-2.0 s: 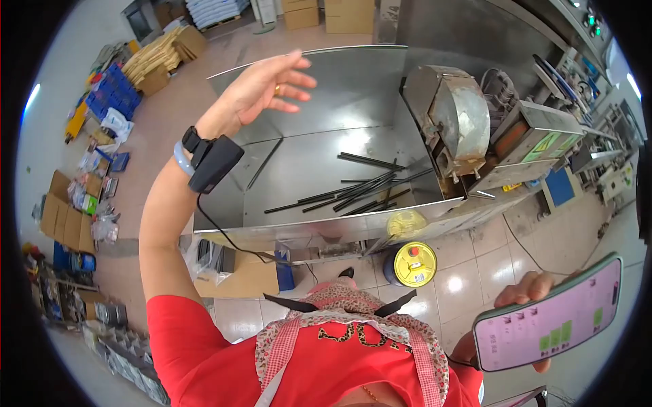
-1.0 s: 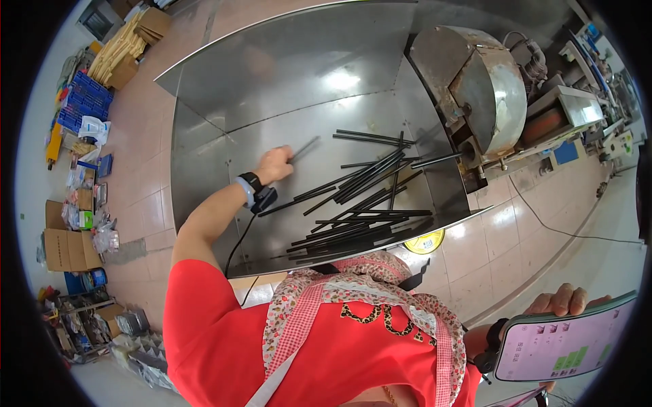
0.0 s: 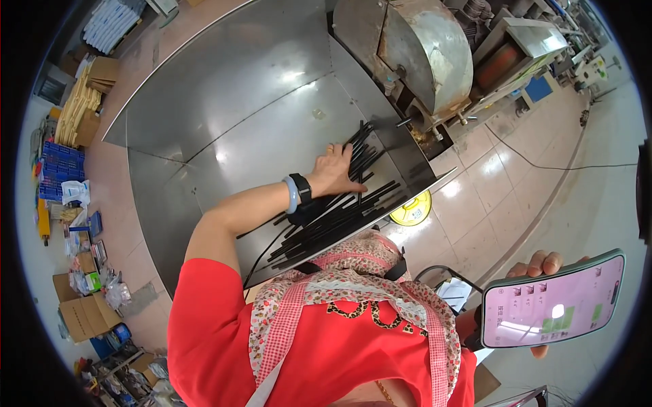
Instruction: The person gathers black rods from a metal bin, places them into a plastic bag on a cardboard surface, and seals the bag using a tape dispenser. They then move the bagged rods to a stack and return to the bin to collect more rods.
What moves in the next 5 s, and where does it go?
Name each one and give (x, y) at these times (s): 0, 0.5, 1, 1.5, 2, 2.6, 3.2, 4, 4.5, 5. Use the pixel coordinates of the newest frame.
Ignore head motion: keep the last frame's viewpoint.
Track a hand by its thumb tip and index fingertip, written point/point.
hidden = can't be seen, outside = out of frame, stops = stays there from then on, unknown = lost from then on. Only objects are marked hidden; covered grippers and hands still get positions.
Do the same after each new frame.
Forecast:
smartphone with lit screen: (553, 305) (549, 303) (550, 290) (554, 277) (549, 278) (547, 284) (543, 275) (538, 289) (542, 250) (533, 249)
large bundle of black rods: (341, 173) (308, 151) (284, 118) (252, 165) (305, 213) (311, 228) (304, 232) (317, 175) (303, 188) (288, 182)
left hand: (360, 186)/(350, 146) (317, 152)/(320, 129) (303, 123)/(296, 103) (265, 159)/(260, 148) (322, 212)/(320, 195) (326, 241)/(338, 222) (312, 248)/(327, 228) (322, 189)/(332, 165) (314, 198)/(325, 175) (298, 195)/(308, 178)
right hand: (524, 367)/(581, 245) (512, 366)/(578, 247) (554, 311)/(559, 247) (576, 227)/(538, 250) (572, 226)/(535, 246) (569, 239)/(535, 257) (565, 272)/(540, 222) (504, 341)/(536, 285) (539, 283)/(531, 219) (529, 294)/(521, 207)

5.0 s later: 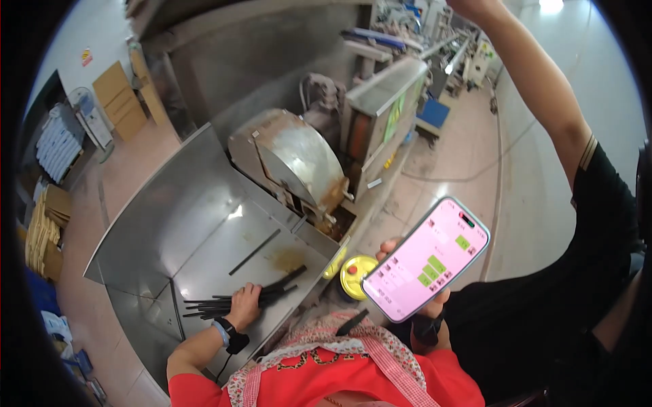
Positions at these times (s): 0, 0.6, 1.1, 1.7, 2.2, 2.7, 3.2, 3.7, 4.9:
smartphone with lit screen: (427, 259) (415, 269) (388, 267) (392, 276) (382, 269) (374, 271) (375, 320) outside outside
large bundle of black rods: (244, 298) (208, 279) (154, 243) (160, 253) (199, 270) (191, 250) (119, 275) hidden outside
left hand: (256, 306)/(259, 289) (221, 277)/(215, 266) (168, 250)/(157, 246) (169, 250)/(159, 247) (207, 264)/(203, 256) (204, 252)/(198, 241) (117, 263)/(114, 254) unknown
right hand: (443, 291)/(402, 237) (419, 298)/(392, 246) (425, 295)/(371, 244) (440, 302)/(405, 233) (433, 302)/(397, 231) (428, 294)/(389, 228) (435, 311)/(362, 275) (352, 397)/(296, 400) outside

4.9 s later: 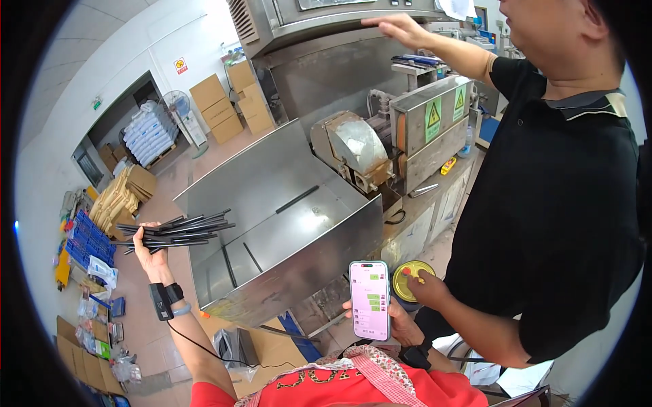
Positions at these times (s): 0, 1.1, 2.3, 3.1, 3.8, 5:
smartphone with lit screen: (370, 300) (313, 302) (284, 310) stops
large bundle of black rods: (175, 233) (182, 334) (211, 339) (152, 319) (129, 328) (166, 315)
left hand: (142, 228)/(143, 228) (150, 330)/(147, 324) (211, 338)/(217, 334) (140, 309)/(142, 303) (125, 327)/(126, 324) (167, 314)/(174, 300)
right hand: (388, 307)/(356, 291) (322, 296)/(316, 309) (260, 324)/(264, 331) (190, 336)/(196, 347) (193, 335)/(206, 340) (146, 283)/(140, 262)

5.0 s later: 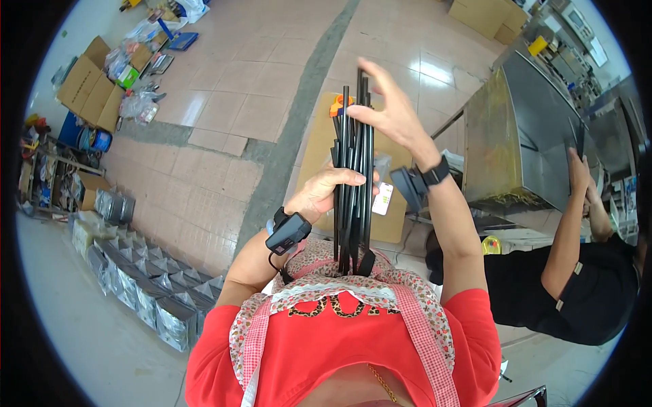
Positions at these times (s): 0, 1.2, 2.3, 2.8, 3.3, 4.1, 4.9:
large bundle of black rods: (352, 178) (335, 213) (347, 174) hidden hidden hidden hidden
clear plastic bag of black rods: (351, 174) (351, 174) (351, 174) (351, 174) (346, 178) (334, 180) (331, 178)
left hand: (359, 181)/(370, 158) (343, 220)/(348, 217) (349, 178)/(340, 166) (321, 190)/(312, 184) (314, 187)/(315, 199) (313, 202)/(312, 213) (297, 172)/(297, 182)
right hand: (358, 112)/(367, 71) (387, 202)/(387, 196) (366, 208)/(365, 210) (349, 186)/(347, 183) (352, 192)/(336, 179) (362, 159)/(354, 165) (380, 170)/(378, 173)

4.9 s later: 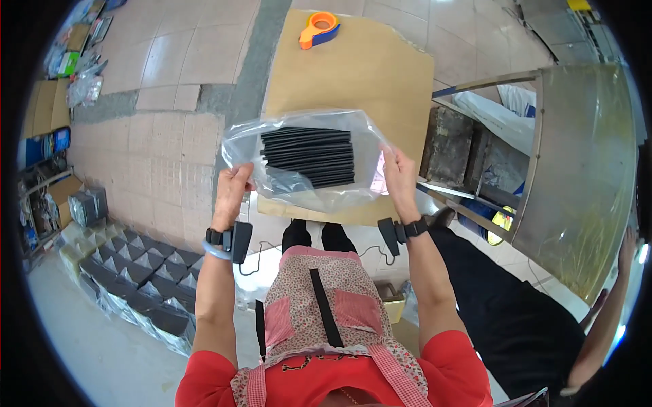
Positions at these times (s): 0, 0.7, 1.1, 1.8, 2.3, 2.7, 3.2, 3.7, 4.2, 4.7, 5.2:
left hand: (249, 167)/(253, 181) (248, 215)/(248, 226) (260, 247)/(257, 251) (294, 235)/(292, 236) (283, 242)/(279, 241) (320, 240)/(316, 242) (310, 257)/(305, 259) (307, 248)/(301, 251) (339, 253)/(340, 252) unknown
right hand: (388, 151)/(384, 152) (380, 255)/(384, 246) (357, 301)/(358, 294) (390, 306)/(389, 300) (399, 305)/(399, 299) (396, 309)/(396, 302) (394, 307)/(393, 301) (395, 304)/(395, 297) (394, 304)/(393, 298) (540, 283)/(543, 287) unknown

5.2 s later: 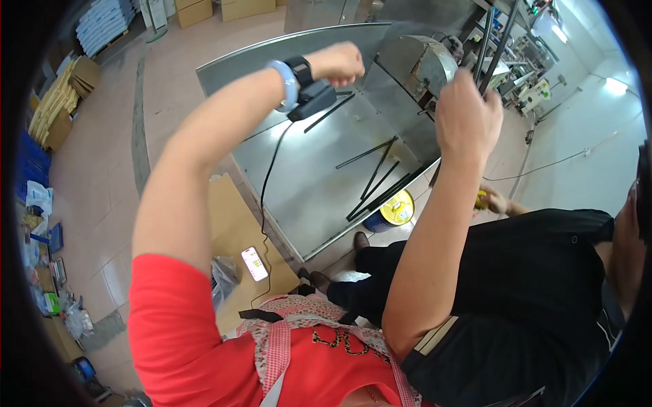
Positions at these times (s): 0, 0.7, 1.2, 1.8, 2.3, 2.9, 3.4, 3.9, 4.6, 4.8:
clear plastic bag of black rods: (223, 280) (223, 280) (223, 280) (223, 280) (223, 280) (223, 280) (223, 280) (221, 279) (223, 286) (210, 285)
small bundle of black rods: (379, 183) (379, 183) (392, 178) (347, 146) (341, 168) (341, 168) hidden hidden hidden hidden
left hand: (356, 75)/(351, 79) (331, 140)/(332, 136) (375, 194)/(376, 185) (360, 152)/(354, 155) (349, 143)/(345, 127) (165, 375)/(154, 358) (188, 371)/(184, 367) (176, 320)/(177, 318) (214, 310)/(200, 296) (174, 273)/(157, 260)
right hand: (491, 95)/(488, 97) (450, 129)/(452, 130) (492, 174)/(495, 175) (466, 162)/(469, 158) (470, 145)/(467, 136) (354, 313)/(352, 311) (256, 282)/(259, 271) (229, 254)/(235, 247) (244, 273)/(248, 277) (232, 312)/(225, 303)

